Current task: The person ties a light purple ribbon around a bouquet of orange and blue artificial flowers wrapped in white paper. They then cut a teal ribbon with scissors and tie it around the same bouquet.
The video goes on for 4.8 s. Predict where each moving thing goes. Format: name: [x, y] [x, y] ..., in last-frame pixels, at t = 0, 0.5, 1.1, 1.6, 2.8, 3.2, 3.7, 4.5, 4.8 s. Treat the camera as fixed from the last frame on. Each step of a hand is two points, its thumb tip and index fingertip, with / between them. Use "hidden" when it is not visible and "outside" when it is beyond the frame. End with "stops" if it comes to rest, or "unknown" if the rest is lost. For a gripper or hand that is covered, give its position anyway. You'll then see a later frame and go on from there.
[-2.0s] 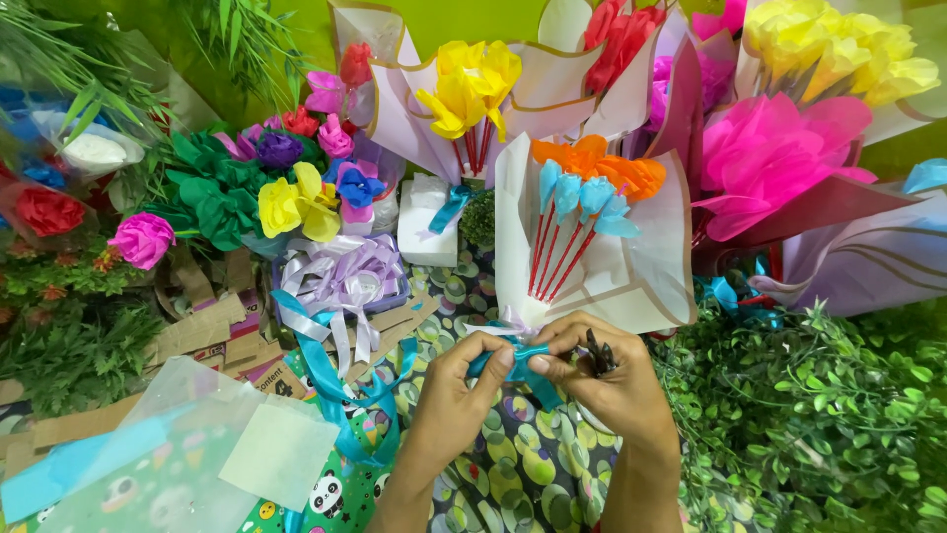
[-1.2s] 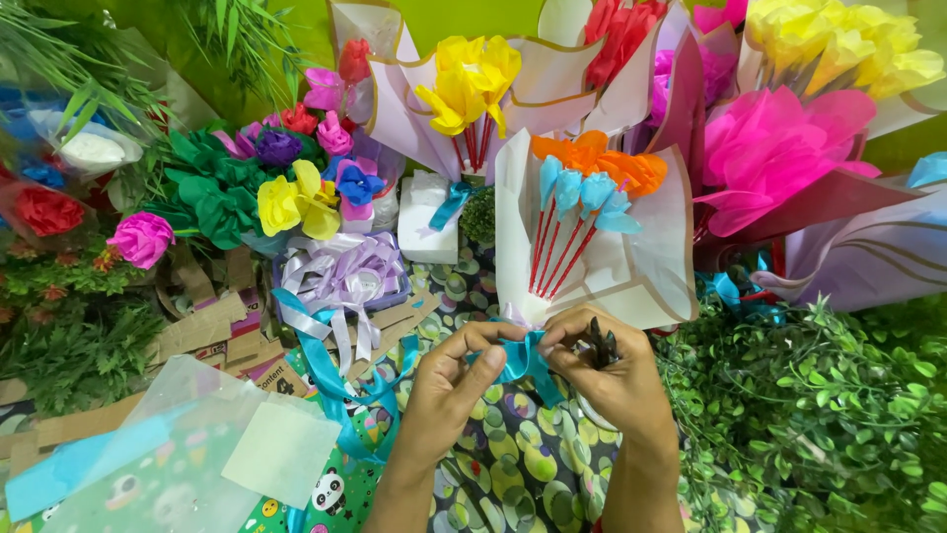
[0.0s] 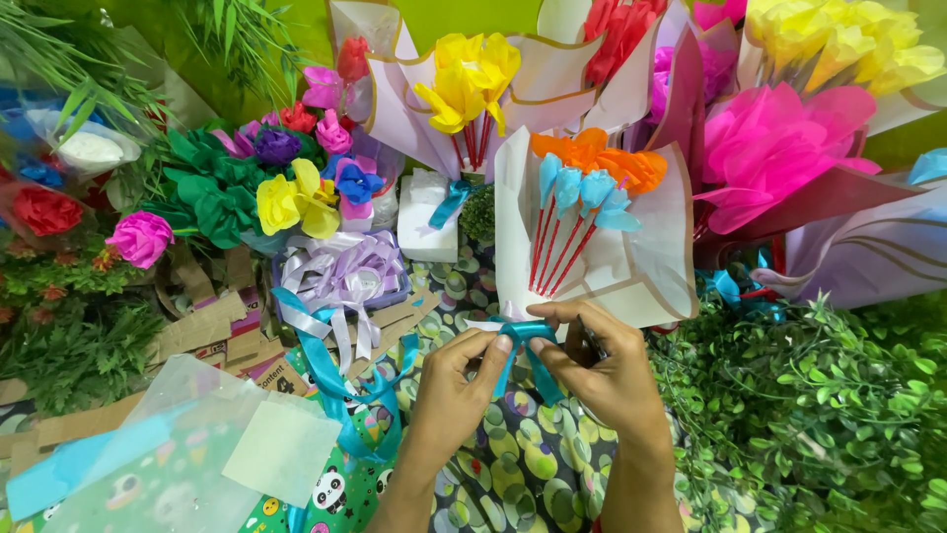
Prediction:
teal satin ribbon: [522, 338] [513, 338] [516, 344] [508, 348] [508, 337] [502, 345] [509, 344] [524, 335] [520, 337]
small black scissors: [589, 345] [568, 349] [559, 354] [582, 341] [567, 342] [557, 350] [578, 334] [590, 325] [580, 333]
left hand: [506, 339]/[515, 359] [511, 341]/[528, 352] [509, 342]/[522, 357] [499, 334]/[517, 343] [509, 340]/[510, 324] [496, 337]/[497, 311] [513, 357]/[508, 325] [509, 342]/[515, 320] [512, 343]/[519, 323]
right hand: [534, 341]/[530, 316] [523, 345]/[517, 325] [510, 356]/[515, 334] [534, 332]/[525, 311] [516, 360]/[517, 333] [518, 369]/[512, 345] [531, 341]/[530, 339] [541, 320]/[543, 325] [525, 334]/[534, 335]

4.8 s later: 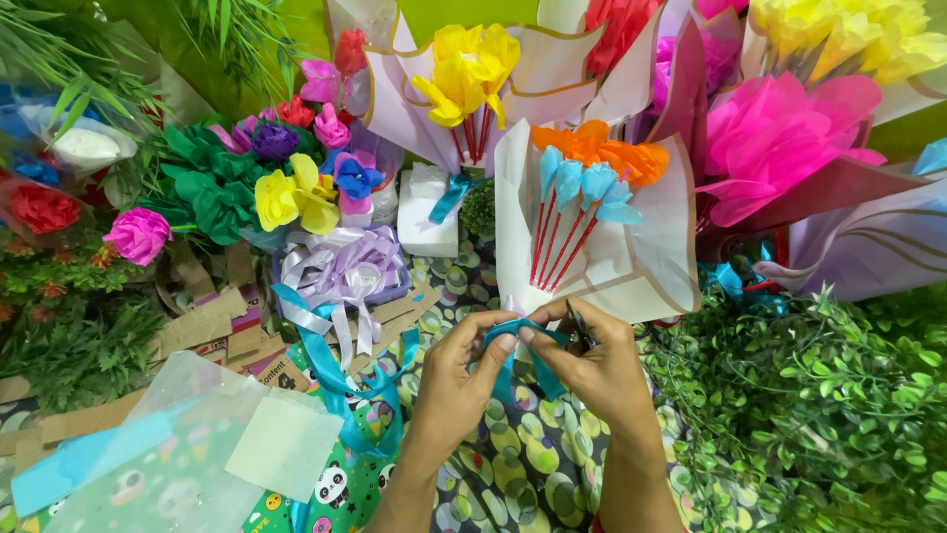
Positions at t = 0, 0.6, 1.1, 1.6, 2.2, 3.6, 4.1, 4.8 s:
teal satin ribbon: [518, 333] [508, 345] [511, 349] [523, 355] [525, 354] [527, 357] [518, 338] [508, 327]
left hand: [510, 339]/[517, 319] [501, 333]/[509, 319] [505, 336]/[504, 332] [512, 339]/[513, 332] [513, 340]/[520, 339] [520, 345]/[507, 371] [509, 335]/[505, 361] [499, 329]/[511, 344]
right hand: [522, 330]/[532, 331] [521, 349]/[521, 342] [512, 349]/[510, 327] [522, 340]/[520, 328] [524, 335]/[518, 322] [527, 331]/[525, 326] [533, 331]/[524, 313] [526, 335]/[530, 334]

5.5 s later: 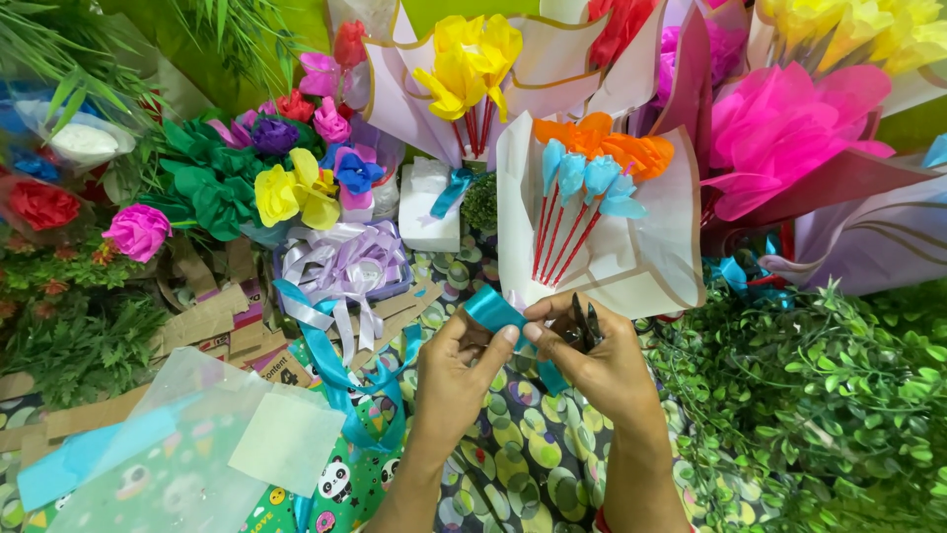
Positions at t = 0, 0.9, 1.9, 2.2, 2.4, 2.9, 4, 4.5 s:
teal satin ribbon: [505, 317] [491, 314] [494, 320] [491, 319] stops
small black scissors: [586, 323] [568, 320] [575, 322] [562, 320] [542, 332] hidden hidden hidden
left hand: [513, 333]/[512, 313] [502, 326]/[515, 314] [493, 324]/[488, 336] [489, 320]/[487, 326] [479, 320]/[479, 326] [486, 319]/[483, 330] stops
right hand: [529, 329]/[527, 318] [519, 324]/[521, 327] [526, 324]/[529, 320] [540, 317]/[522, 328] [540, 313]/[518, 346] [525, 325]/[509, 354] [520, 324]/[516, 358] [517, 322]/[524, 361]

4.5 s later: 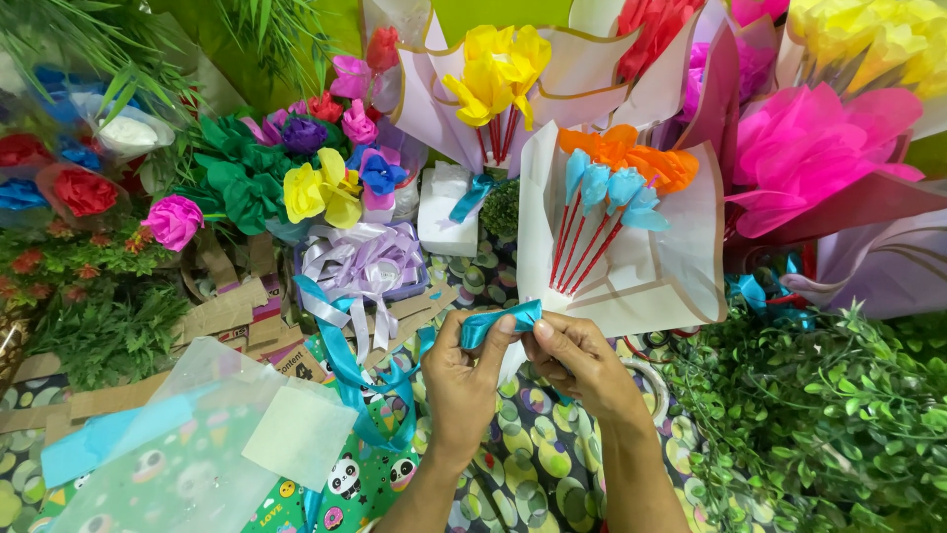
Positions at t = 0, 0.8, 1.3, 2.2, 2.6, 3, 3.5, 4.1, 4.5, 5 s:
teal satin ribbon: [505, 321] [503, 322] [498, 316] [529, 340] [532, 342] [525, 339] [513, 330] [520, 328] [526, 326] [530, 321]
left hand: [508, 323]/[504, 330] [507, 323]/[502, 324] [497, 318]/[488, 334] [525, 333]/[533, 324] [526, 334]/[530, 325] [516, 326]/[517, 321] [497, 312]/[499, 315] [503, 316]/[505, 318] [513, 321]/[512, 316] [523, 329]/[518, 310]
right hand: [537, 325]/[542, 364] [533, 327]/[544, 366] [536, 330]/[510, 357] [539, 338]/[555, 349] [535, 330]/[538, 332] [531, 336]/[532, 306] [542, 334]/[534, 321] [540, 320]/[530, 305] [530, 321]/[538, 333] [538, 309]/[540, 320]

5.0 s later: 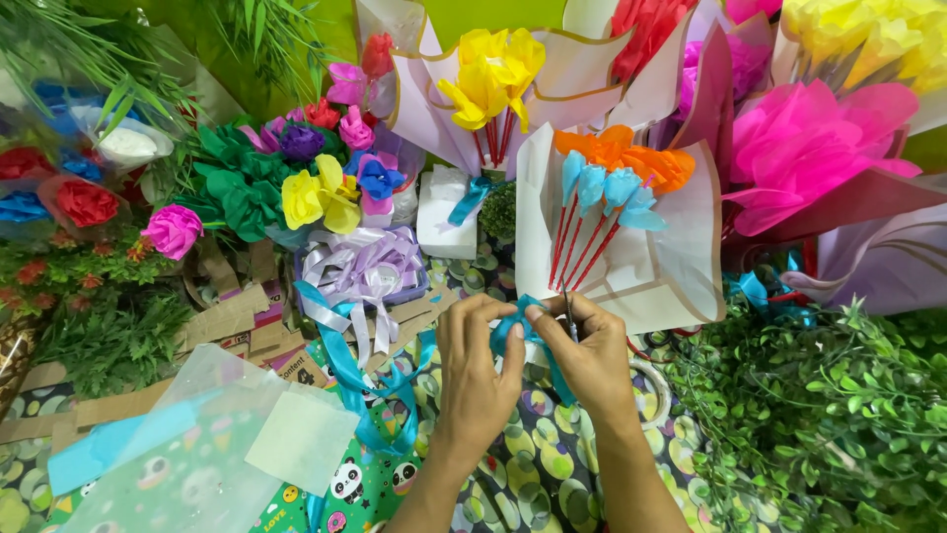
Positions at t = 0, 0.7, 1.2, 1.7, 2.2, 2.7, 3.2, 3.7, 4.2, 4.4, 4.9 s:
teal satin ribbon: [524, 321] [532, 324] [531, 325] [525, 317] [514, 317] [514, 317] [517, 317] [518, 317] [515, 316] [511, 313] [496, 310]
small black scissors: [570, 317] [573, 317] [581, 316] [587, 314] [577, 317] [580, 316] [584, 315] [591, 312] [593, 312] [590, 312] [553, 323]
left hand: [517, 329]/[511, 310] [524, 326]/[526, 313] [514, 326]/[519, 321] [525, 327]/[526, 319] [509, 322]/[505, 333] [521, 326]/[530, 316] [516, 325]/[530, 315] [524, 328]/[530, 316] [523, 317]/[527, 325] [517, 315]/[521, 321] [494, 312]/[502, 314]
right hand: [532, 309]/[534, 320] [537, 310]/[531, 319] [535, 323]/[529, 308] [539, 318]/[550, 323] [531, 328]/[547, 332] [534, 327]/[547, 330] [551, 314]/[534, 313] [544, 314]/[537, 310] [538, 313]/[541, 299] [540, 319]/[544, 283] [558, 312]/[533, 340]

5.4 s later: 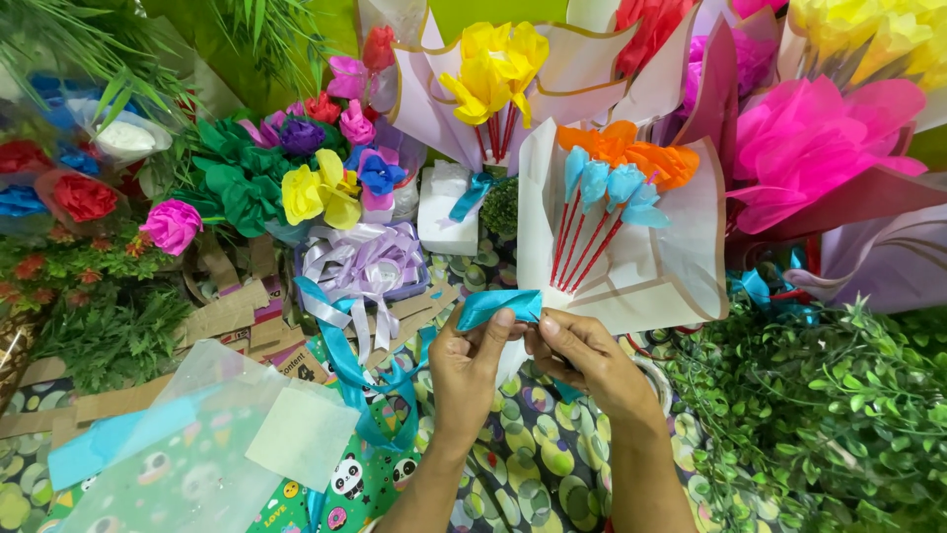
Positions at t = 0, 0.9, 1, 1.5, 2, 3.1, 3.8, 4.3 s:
right hand: [542, 322]/[550, 362] [534, 318]/[546, 358] [534, 319]/[545, 359] [534, 318]/[525, 351] [535, 316]/[544, 358] [538, 320]/[539, 358] [531, 314]/[542, 356] [532, 310]/[529, 347]

